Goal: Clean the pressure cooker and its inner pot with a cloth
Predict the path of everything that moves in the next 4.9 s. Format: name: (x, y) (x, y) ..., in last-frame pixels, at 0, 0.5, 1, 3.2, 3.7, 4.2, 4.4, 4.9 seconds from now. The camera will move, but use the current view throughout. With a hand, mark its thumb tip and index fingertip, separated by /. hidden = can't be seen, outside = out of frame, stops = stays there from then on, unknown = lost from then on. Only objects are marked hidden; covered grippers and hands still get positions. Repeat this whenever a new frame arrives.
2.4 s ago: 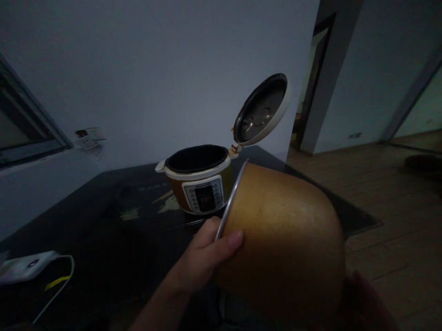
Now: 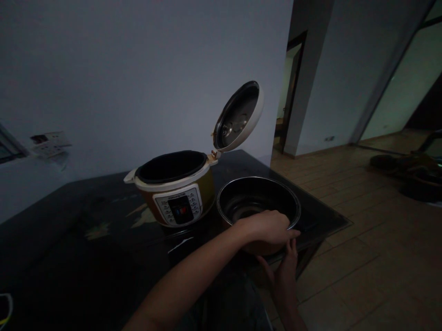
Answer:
gold inner pot: (259, 213) (259, 213) (259, 212) (274, 211) stops
black cloth with white edging: (183, 246) (183, 246) (183, 246) (182, 271) (145, 259) (106, 172) (135, 156) (163, 168)
left hand: (302, 236)/(283, 236) (303, 238)/(282, 237) (290, 219)/(282, 221) (178, 269)/(191, 256) (134, 272)/(156, 253) (108, 159)/(112, 159) (135, 151)/(139, 153) (168, 172)/(169, 180)
right hand: (260, 252)/(288, 237) (260, 253)/(286, 236) (289, 254)/(307, 234) (191, 240)/(176, 237) (182, 201)/(169, 190) (172, 193)/(166, 179) (173, 197)/(166, 179) (177, 198)/(168, 177)

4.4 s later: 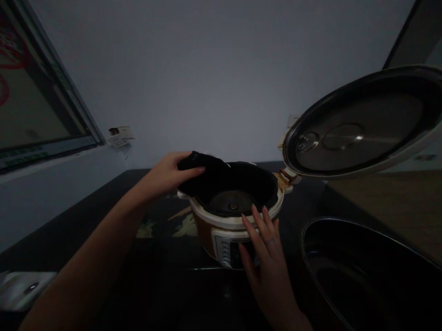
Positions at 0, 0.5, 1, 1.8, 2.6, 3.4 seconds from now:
black cloth with white edging: (204, 175) (238, 202) (256, 208) hidden hidden hidden
left hand: (206, 169)/(206, 169) (245, 206)/(241, 216) (257, 209)/(259, 225) (258, 221)/(256, 239) (216, 206)/(213, 204) (246, 209)/(246, 227)

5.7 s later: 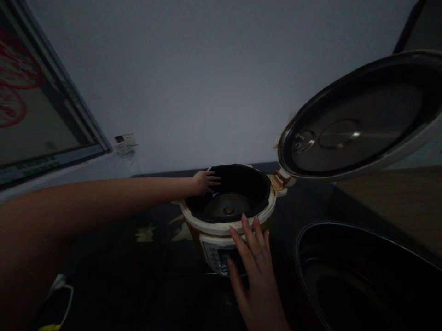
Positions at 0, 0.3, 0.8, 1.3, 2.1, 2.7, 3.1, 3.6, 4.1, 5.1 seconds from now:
black cloth with white edging: (214, 183) (231, 180) (207, 183) (233, 179) (218, 178) (239, 179) (237, 176) (213, 180) (225, 182) (260, 187)
left hand: (204, 194)/(210, 197) (220, 185)/(229, 191) (202, 197)/(203, 199) (220, 187)/(230, 194) (209, 189)/(217, 191) (228, 189)/(240, 194) (226, 183)/(239, 190) (205, 190)/(214, 193) (209, 211)/(203, 210) (271, 175)/(276, 183)

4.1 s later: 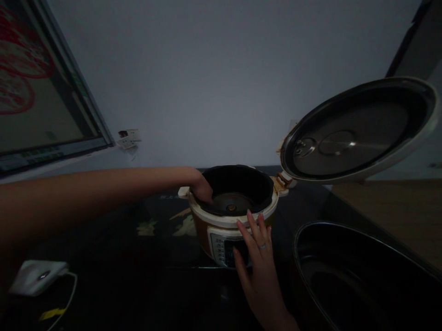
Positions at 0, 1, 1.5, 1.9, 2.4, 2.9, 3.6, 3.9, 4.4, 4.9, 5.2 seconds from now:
black cloth with white edging: (230, 181) (264, 187) (265, 186) (266, 186) (251, 173) (245, 175) (264, 188) (261, 186) (256, 184) (244, 180) (255, 183)
left hand: (215, 206)/(209, 205) (274, 176)/(279, 184) (286, 196)/(284, 203) (277, 172)/(284, 181) (256, 159)/(260, 165) (252, 167)/(249, 165) (272, 190)/(275, 193) unknown

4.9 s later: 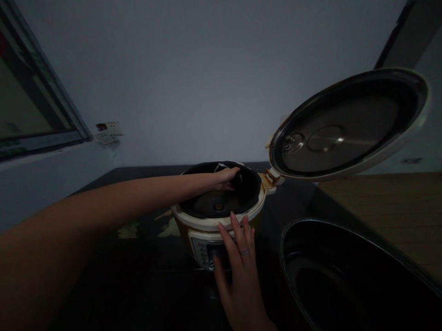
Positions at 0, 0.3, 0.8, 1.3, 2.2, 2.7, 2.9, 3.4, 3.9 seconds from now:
black cloth with white edging: (232, 177) (243, 181) (250, 185) (236, 176) (252, 184) (235, 181) (227, 201) (223, 206) (230, 198)
left hand: (241, 169)/(243, 174) (253, 177)/(258, 182) (264, 182)/(270, 199) (244, 170)/(247, 175) (266, 195)/(262, 192) (222, 187)/(234, 188) (220, 199)/(231, 202) (210, 216)/(229, 210) (221, 212)/(235, 199)

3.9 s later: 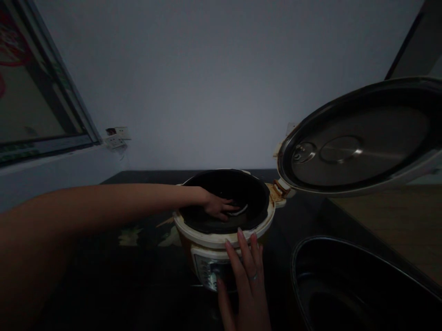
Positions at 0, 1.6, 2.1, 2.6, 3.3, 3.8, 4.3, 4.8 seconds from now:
black cloth with white edging: (235, 209) hidden (221, 223) (242, 222) (240, 217) (227, 202) (220, 208) (221, 217)
left hand: (226, 224)/(240, 210) (215, 237)/(220, 241) (209, 235)/(216, 244) (235, 228)/(251, 224) (237, 226)/(249, 209) (220, 212)/(225, 209) (217, 216)/(225, 214) (219, 223)/(226, 222)

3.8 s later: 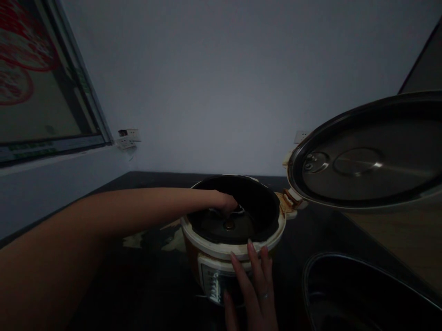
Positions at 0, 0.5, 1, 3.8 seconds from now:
black cloth with white edging: (233, 209) (226, 215) (227, 225) hidden
left hand: (226, 219)/(231, 216) (223, 223)/(231, 222) (225, 231)/(232, 230) unknown
right hand: (237, 284)/(234, 258) (236, 284)/(233, 258) (234, 284)/(233, 259) (239, 296)/(235, 265)

